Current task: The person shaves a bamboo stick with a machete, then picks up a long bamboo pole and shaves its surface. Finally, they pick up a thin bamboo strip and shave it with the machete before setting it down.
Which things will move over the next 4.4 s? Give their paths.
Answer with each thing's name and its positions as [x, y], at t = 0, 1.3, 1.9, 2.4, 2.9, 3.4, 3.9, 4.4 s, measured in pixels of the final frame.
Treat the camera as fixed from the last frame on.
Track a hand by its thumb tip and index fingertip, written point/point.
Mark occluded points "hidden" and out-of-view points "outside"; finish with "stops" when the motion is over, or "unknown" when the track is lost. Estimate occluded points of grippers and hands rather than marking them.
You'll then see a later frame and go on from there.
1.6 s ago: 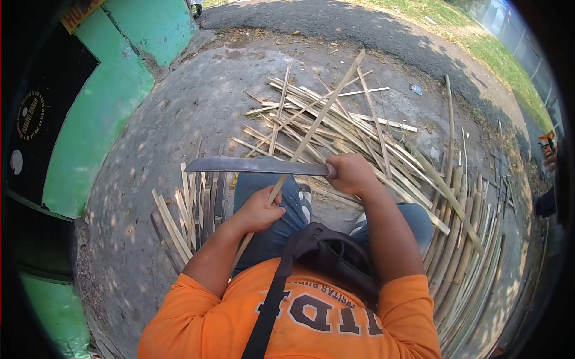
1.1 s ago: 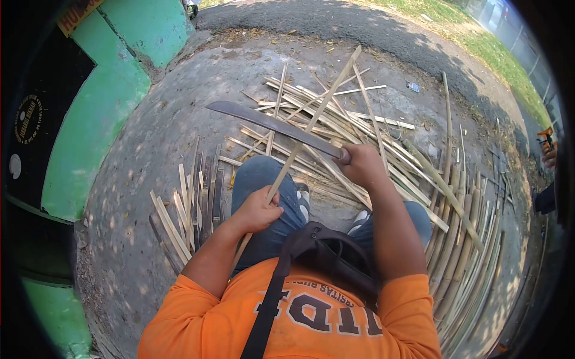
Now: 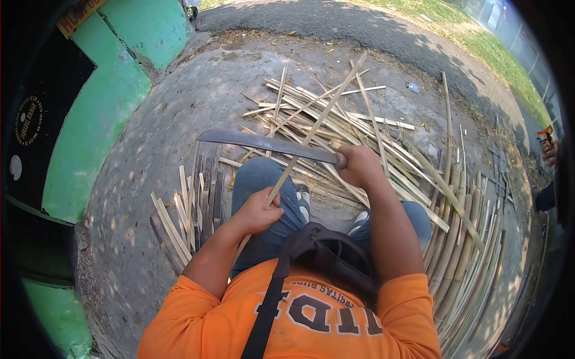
machete: [273, 144] [272, 144] [264, 172] [262, 155] [279, 128] [289, 131] [266, 169] [263, 160]
thin bamboo strip with a dark side: [305, 143] [305, 144] [305, 145] [304, 141] [304, 141] [314, 135] [309, 150] [307, 149]
right hand: [339, 160]/[343, 159] [340, 160]/[343, 162] [333, 172]/[335, 171] [329, 168]/[333, 167] [338, 158]/[342, 156] [346, 159]/[352, 157] [334, 169]/[338, 167] [333, 167]/[336, 163]

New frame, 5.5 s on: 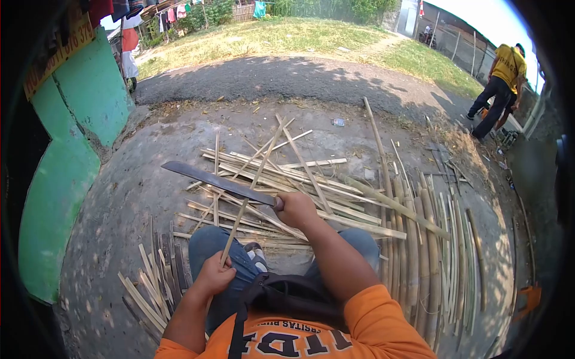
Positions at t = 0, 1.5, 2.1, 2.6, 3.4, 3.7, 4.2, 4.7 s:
machete: [225, 184] [229, 177] [221, 193] [210, 228] [229, 184] [224, 185] [230, 179] [221, 199]
right hand: [277, 204]/[280, 204] [277, 203]/[281, 202] [274, 207]/[282, 206] [269, 222]/[271, 218] [283, 202]/[287, 200] [278, 206]/[281, 205] stops

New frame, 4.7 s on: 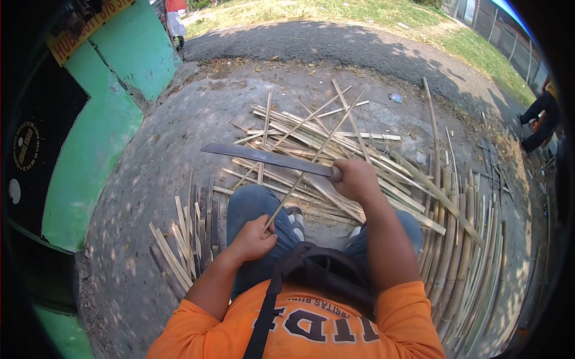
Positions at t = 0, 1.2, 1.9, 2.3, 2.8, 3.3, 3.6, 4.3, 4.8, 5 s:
machete: [272, 158] [256, 177] [258, 167] [283, 133] [263, 160] [247, 192] [268, 147] [247, 200] [249, 194] [243, 202]
right hand: [334, 174]/[340, 173] [321, 183]/[323, 182] [321, 183]/[326, 181] [332, 172]/[340, 170] [326, 176]/[329, 176] [312, 194]/[315, 193] [317, 183]/[329, 183] [314, 196]/[315, 194] [313, 192]/[317, 191] [308, 197]/[312, 196]

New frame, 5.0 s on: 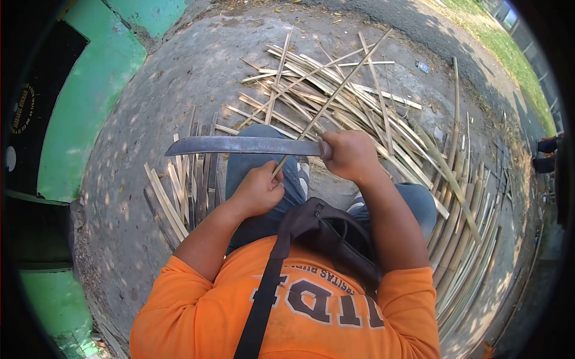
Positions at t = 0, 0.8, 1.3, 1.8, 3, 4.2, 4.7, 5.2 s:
machete: [250, 145] [253, 143] [272, 103] [285, 92] [273, 103] [387, 39] [361, 40] [372, 106]
thin bamboo strip with a dark side: [320, 113] [319, 115] [322, 116] [314, 114] [320, 112] [194, 118] [221, 178] [221, 178]
left hand: [282, 185]/[277, 179] [283, 184]/[276, 178] [283, 185]/[276, 180] [281, 184]/[275, 178] [283, 186]/[277, 180] [173, 201]/[165, 193] [197, 227]/[194, 226] [221, 222]/[219, 225]
right hand: [329, 149]/[333, 148] [330, 145]/[335, 145] [343, 133]/[348, 135] [353, 127]/[356, 128] [345, 128]/[349, 130] [386, 111]/[394, 121] [379, 106]/[392, 120] [394, 138]/[407, 139]

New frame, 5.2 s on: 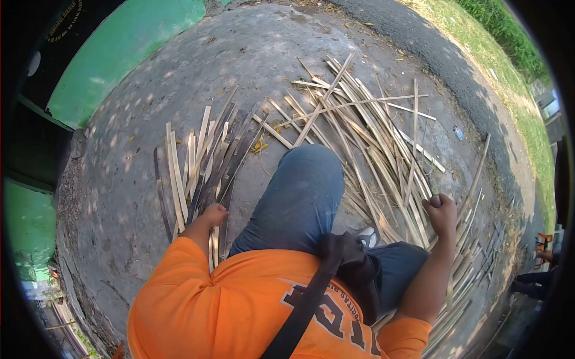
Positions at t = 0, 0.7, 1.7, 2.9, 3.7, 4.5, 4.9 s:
machete: [417, 166] [397, 167] [381, 161] [381, 167] [387, 96] [365, 114] [365, 119]
long pale bamboo slat: [322, 101] [322, 101] [318, 96] [303, 68] [440, 58] [447, 114] [455, 117]
left hand: [227, 213]/[224, 215] [247, 182]/[241, 177] [288, 167]/[281, 162] [252, 128]/[242, 134] [374, 139]/[353, 129] [376, 163]/[361, 148] [376, 166]/[363, 154]
right hand: [425, 202]/[434, 207] [416, 200]/[426, 201] [409, 194]/[420, 195] [411, 204]/[422, 203] [416, 166]/[429, 176] [413, 163]/[416, 167] [414, 167]/[416, 171]

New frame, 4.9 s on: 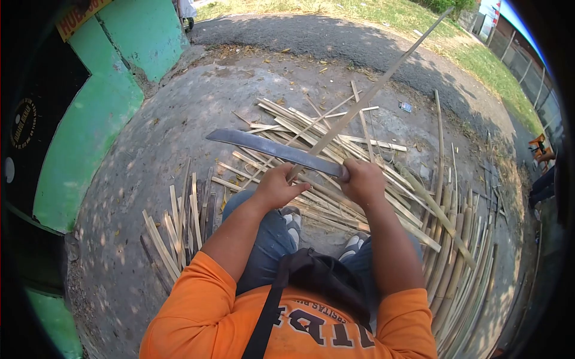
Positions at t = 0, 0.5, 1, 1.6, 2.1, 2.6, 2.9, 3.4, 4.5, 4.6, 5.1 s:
machete: [280, 151] [287, 138] [329, 109] [344, 103] [294, 141] [285, 151] [325, 115] [284, 164] [345, 105] [330, 110] [353, 100]
long pale bamboo slat: [361, 103] [358, 109] [369, 114] [370, 114] [373, 112] [367, 110] [370, 116] [373, 112] [372, 118] [370, 114] [375, 120]
right hand: [345, 169]/[349, 171] [346, 167]/[350, 169] [365, 159]/[373, 161] [371, 157]/[380, 159] [358, 163]/[361, 165] [347, 168]/[351, 171] [368, 156]/[376, 159] [345, 173]/[351, 173] [370, 156]/[380, 162] [361, 159]/[372, 163] [377, 153]/[387, 158]

